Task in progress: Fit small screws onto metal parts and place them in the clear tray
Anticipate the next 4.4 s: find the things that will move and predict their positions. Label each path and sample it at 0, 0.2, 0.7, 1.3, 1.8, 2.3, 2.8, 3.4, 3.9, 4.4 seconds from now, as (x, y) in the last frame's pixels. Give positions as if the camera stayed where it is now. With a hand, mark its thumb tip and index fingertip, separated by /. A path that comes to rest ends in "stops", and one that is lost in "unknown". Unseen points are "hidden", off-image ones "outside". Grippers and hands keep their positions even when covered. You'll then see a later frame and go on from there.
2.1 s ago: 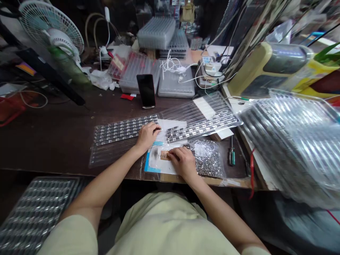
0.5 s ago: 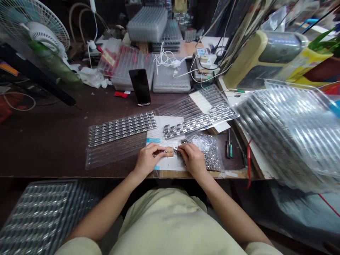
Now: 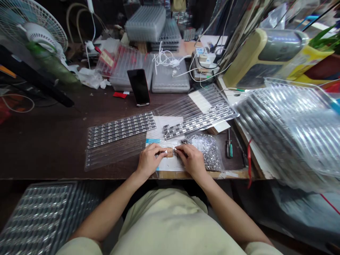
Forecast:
small silver metal part: (166, 152) (162, 150) (163, 150) (173, 151) (173, 151) (142, 133) hidden hidden hidden hidden
small silver metal part: hidden hidden hidden hidden hidden hidden (166, 126) (164, 151) (165, 152) (159, 149)
left hand: (166, 153)/(167, 151) (163, 149)/(163, 148) (161, 148)/(162, 147) (171, 151)/(172, 148) (173, 153)/(173, 152) (142, 134)/(142, 133) (166, 124)/(165, 126) (163, 152)/(164, 150) (166, 153)/(167, 150) (158, 147)/(158, 145)
right hand: (177, 149)/(175, 149) (167, 151)/(169, 151) (169, 152)/(167, 146) (178, 148)/(175, 148) (179, 148)/(175, 146) (164, 152)/(165, 151) (175, 154)/(173, 147) (180, 150)/(176, 150) (179, 149)/(175, 146) (168, 150)/(168, 150)

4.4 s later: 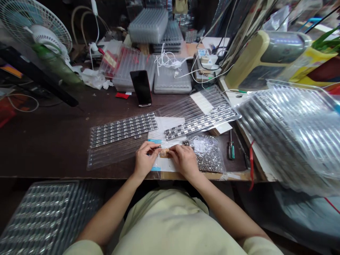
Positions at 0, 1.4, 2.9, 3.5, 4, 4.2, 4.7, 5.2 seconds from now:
small silver metal part: (161, 149) (175, 151) hidden hidden hidden hidden hidden hidden
small silver metal part: hidden hidden (158, 139) (166, 152) (167, 154) (164, 151) (165, 150) (175, 151)
left hand: (160, 148)/(160, 146) (174, 153)/(175, 152) (159, 134)/(158, 133) (164, 153)/(167, 150) (167, 153)/(169, 151) (163, 150)/(166, 149) (164, 149)/(165, 148) (173, 153)/(175, 151)
right hand: (170, 151)/(170, 151) (180, 150)/(176, 148) (180, 153)/(178, 147) (183, 149)/(179, 145) (179, 150)/(176, 149) (169, 152)/(170, 152) (175, 152)/(174, 148) (180, 151)/(177, 149)

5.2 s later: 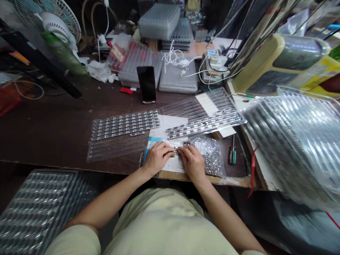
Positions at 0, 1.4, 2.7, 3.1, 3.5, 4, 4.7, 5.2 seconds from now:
small silver metal part: hidden (166, 127) (164, 148) (166, 147) (174, 151) (175, 151) hidden hidden
small silver metal part: hidden hidden hidden hidden hidden hidden (171, 130) (162, 148)
left hand: (174, 153)/(175, 151) (166, 128)/(167, 128) (163, 147)/(165, 146) (165, 147)/(167, 146) (174, 152)/(175, 150) (171, 148)/(173, 147) (170, 129)/(168, 129) (161, 148)/(163, 145)
right hand: (181, 151)/(177, 148) (182, 157)/(182, 151) (167, 151)/(166, 150) (177, 154)/(174, 150) (182, 151)/(178, 150) (182, 150)/(178, 148) (172, 152)/(170, 146) (177, 152)/(175, 150)

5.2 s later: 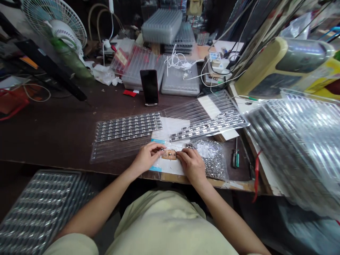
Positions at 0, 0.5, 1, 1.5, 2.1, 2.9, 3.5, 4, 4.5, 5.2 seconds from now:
small silver metal part: (164, 150) (169, 153) (166, 150) (176, 153) (177, 154) hidden hidden hidden hidden hidden
small silver metal part: hidden hidden hidden hidden hidden (173, 135) (164, 150) (169, 154) (165, 150) (178, 153)
left hand: (164, 150)/(166, 147) (169, 155)/(172, 152) (165, 149)/(166, 148) (176, 154)/(177, 153) (176, 155)/(178, 155) (172, 134)/(171, 134) (164, 151)/(166, 148) (170, 155)/(171, 152) (164, 149)/(165, 147) (176, 155)/(177, 153)
right hand: (179, 154)/(177, 152) (183, 153)/(179, 151) (169, 154)/(169, 152) (179, 154)/(177, 153) (183, 152)/(178, 149) (175, 155)/(175, 148) (181, 152)/(181, 153) (184, 152)/(180, 149) (168, 153)/(168, 153) (183, 154)/(181, 155)

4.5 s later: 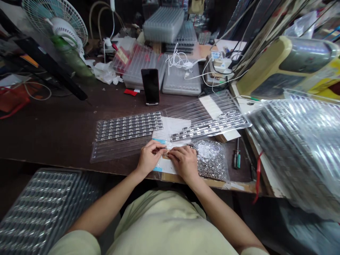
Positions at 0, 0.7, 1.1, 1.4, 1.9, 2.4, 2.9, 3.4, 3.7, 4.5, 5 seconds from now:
small silver metal part: (166, 150) (178, 153) (178, 154) (156, 130) hidden hidden hidden hidden hidden hidden hidden
small silver metal part: hidden hidden hidden hidden (174, 136) (164, 150) (170, 153) (167, 150) (165, 151) (178, 156) (161, 134)
left hand: (165, 149)/(166, 147) (177, 155)/(178, 153) (176, 153)/(177, 152) (158, 131)/(158, 131) (176, 134)/(174, 135) (164, 151)/(166, 148) (172, 155)/(172, 152) (167, 151)/(168, 150) (164, 152)/(165, 149) (177, 156)/(178, 153) (164, 136)/(163, 135)
right hand: (169, 154)/(169, 153) (184, 154)/(181, 155) (184, 153)/(180, 151) (170, 155)/(172, 155) (175, 155)/(173, 148) (181, 156)/(181, 157) (182, 154)/(181, 156) (180, 154)/(177, 153) (169, 153)/(168, 152) (185, 156)/(181, 155) (179, 155)/(177, 154)

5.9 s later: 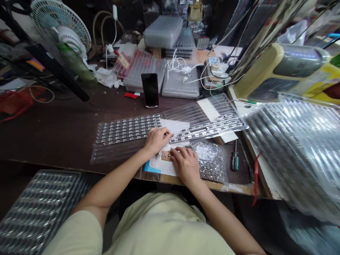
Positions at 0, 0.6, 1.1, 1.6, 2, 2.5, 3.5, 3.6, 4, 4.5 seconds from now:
small silver metal part: (172, 137) (164, 152) (168, 155) (165, 151) (165, 151) (176, 156) (157, 134) (156, 133) hidden hidden
small silver metal part: hidden hidden hidden hidden hidden hidden hidden hidden (174, 138) (164, 151)
left hand: (170, 134)/(169, 136) (165, 154)/(164, 150) (170, 157)/(170, 154) (166, 151)/(166, 150) (165, 151)/(165, 149) (176, 156)/(176, 154) (158, 133)/(158, 132) (155, 133)/(156, 133) (174, 136)/(173, 137) (164, 153)/(166, 150)
right hand: (173, 157)/(172, 151) (184, 156)/(183, 158) (185, 156)/(181, 155) (174, 154)/(173, 153) (168, 155)/(168, 155) (179, 159)/(178, 157) (171, 156)/(171, 157) (168, 155)/(169, 156) (172, 157)/(171, 151) (182, 157)/(182, 157)

